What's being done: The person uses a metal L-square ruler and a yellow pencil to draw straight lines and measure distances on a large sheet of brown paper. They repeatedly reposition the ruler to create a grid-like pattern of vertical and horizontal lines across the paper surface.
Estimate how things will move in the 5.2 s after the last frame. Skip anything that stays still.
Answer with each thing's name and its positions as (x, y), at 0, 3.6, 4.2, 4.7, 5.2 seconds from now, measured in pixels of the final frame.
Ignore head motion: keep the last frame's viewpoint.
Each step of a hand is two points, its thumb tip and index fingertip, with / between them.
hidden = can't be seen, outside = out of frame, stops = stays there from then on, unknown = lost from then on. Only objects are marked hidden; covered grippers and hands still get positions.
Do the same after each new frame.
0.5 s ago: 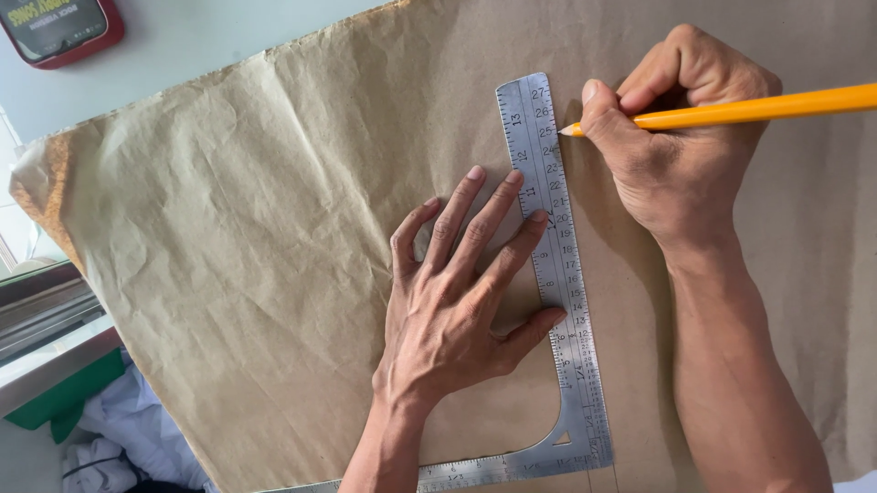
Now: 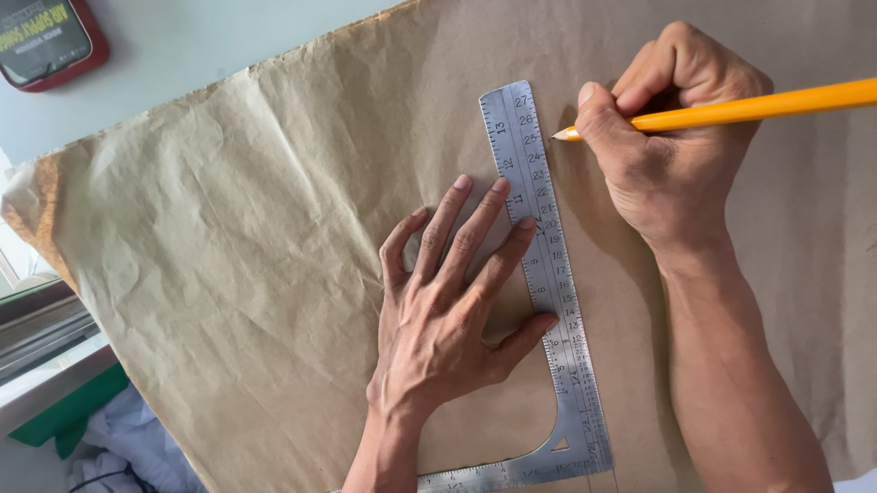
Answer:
metal L-square ruler: (575, 446) (564, 487) (563, 483) outside (587, 470)
yellow pencil: (733, 111) outside outside outside outside
left hand: (559, 309)/(531, 225) (536, 331)/(512, 255) (542, 320)/(520, 239) outside outside/(470, 487)
right hand: (595, 82)/(636, 124) outside (580, 462)/(561, 433) outside outside

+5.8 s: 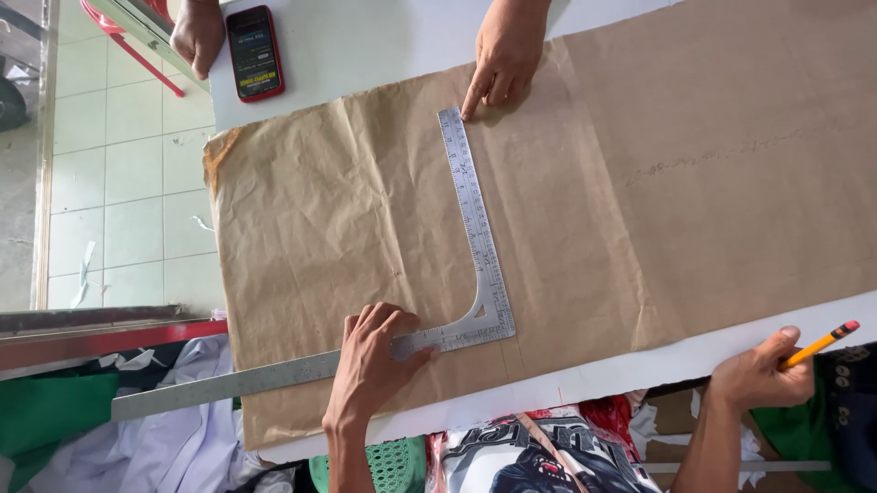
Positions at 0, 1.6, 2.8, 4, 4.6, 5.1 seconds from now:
metal L-square ruler: (493, 319) (469, 299) (487, 335) (437, 130) (440, 120) (442, 121)
yellow pencil: (815, 348) (819, 348) (811, 349) (805, 363) (799, 381) (802, 377)
left hand: (434, 352)/(419, 327) (530, 425)/(536, 383) (447, 371)/(433, 344) (404, 120)/(394, 122) (409, 114)/(408, 117) (413, 114)/(411, 116)
right hand: (798, 330)/(764, 354) (796, 332)/(768, 363) (791, 331)/(770, 360) (797, 337)/(780, 367) (799, 354)/(785, 377) (805, 365)/(794, 388)

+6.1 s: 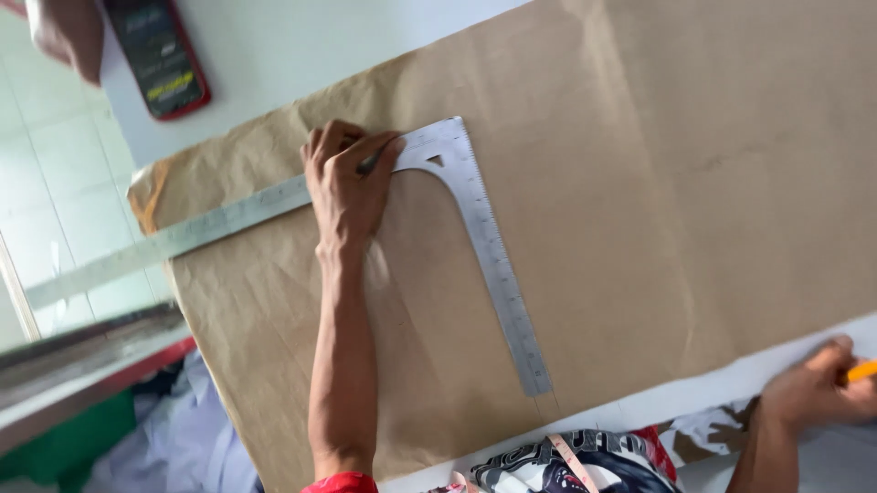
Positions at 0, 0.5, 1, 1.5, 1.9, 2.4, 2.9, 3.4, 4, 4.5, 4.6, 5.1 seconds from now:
metal L-square ruler: (444, 145) outside (530, 400) (511, 383) (512, 379) stops
left hand: (395, 139)/(390, 133) outside (457, 419)/(499, 427) (487, 422)/(468, 391) (485, 414)/(471, 392) (485, 411)/(470, 389) (487, 407)/(473, 387) stops
right hand: (846, 344)/(828, 375) (842, 338)/(813, 369) (844, 344)/(815, 375) (846, 345)/(819, 365) (843, 346)/(814, 380) (851, 351)/(818, 383) (856, 356)/(819, 380) (857, 356)/(821, 386) (854, 356)/(820, 387) (863, 366)/(834, 404) (855, 369)/(834, 407) (839, 359)/(827, 397)

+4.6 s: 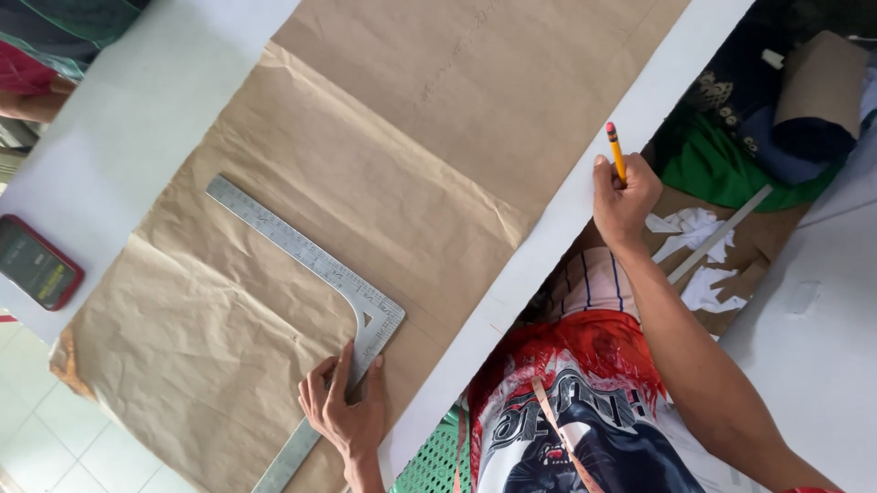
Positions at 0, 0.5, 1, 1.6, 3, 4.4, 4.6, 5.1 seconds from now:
yellow pencil: (618, 157) (623, 165) (623, 166) (675, 151) (715, 4) outside stops
right hand: (602, 158)/(615, 193) (603, 160)/(618, 191) (602, 161)/(618, 190) (657, 147)/(651, 168) (720, 12)/(737, 29) (728, 5)/(745, 27) stops

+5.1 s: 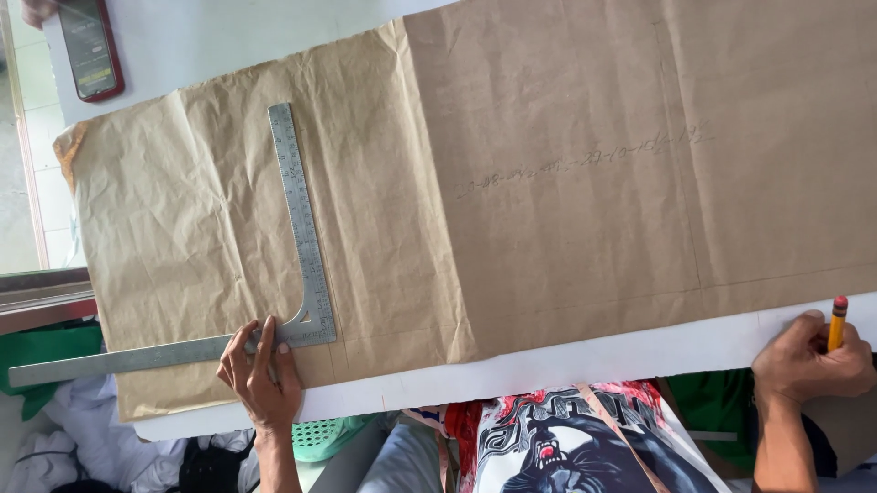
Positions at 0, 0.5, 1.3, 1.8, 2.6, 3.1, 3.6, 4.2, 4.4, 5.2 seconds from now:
metal L-square ruler: (318, 326) (317, 326) (317, 329) (318, 333) (316, 332) (318, 332) (317, 331) (312, 330) (322, 323) (496, 302)
left hand: (279, 344)/(272, 321) (279, 345)/(272, 322) (278, 348)/(272, 325) (277, 352)/(272, 329) (277, 353)/(272, 330) (279, 353)/(273, 330) (293, 356)/(271, 330) (277, 365)/(268, 336) (285, 363)/(286, 333) (471, 330)/(460, 309)
right hand: (821, 322)/(810, 350) (824, 322)/(810, 350) (827, 318)/(816, 348) (830, 316)/(818, 355) (828, 318)/(816, 356) (827, 318)/(814, 354) (824, 317)/(813, 349) (814, 310)/(803, 340) (815, 307)/(804, 339) (824, 305)/(810, 332)

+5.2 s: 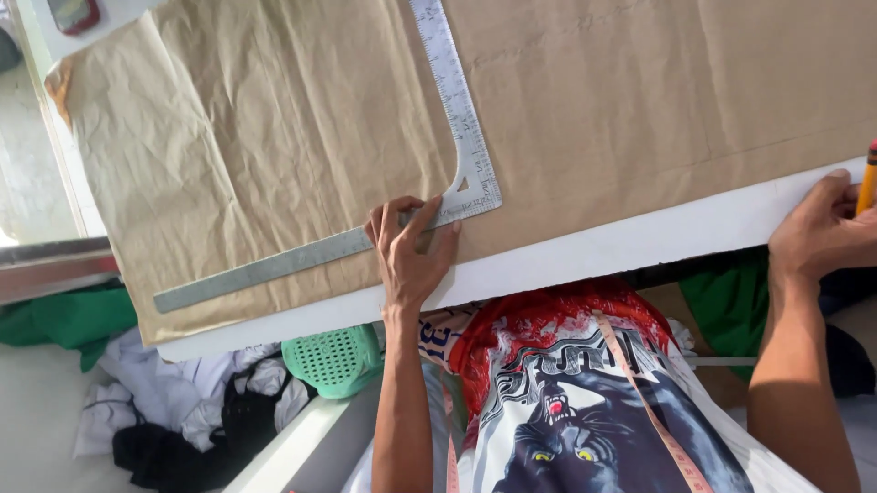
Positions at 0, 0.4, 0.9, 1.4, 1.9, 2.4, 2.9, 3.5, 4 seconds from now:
yellow pencil: (867, 183) (853, 206) (870, 204) outside (873, 199) (872, 204) (869, 212) (867, 212) (874, 208)
right hand: (848, 176)/(831, 208) (846, 173)/(826, 206) (852, 178)/(839, 214) (855, 184)/(845, 213) (855, 175)/(849, 220) stops

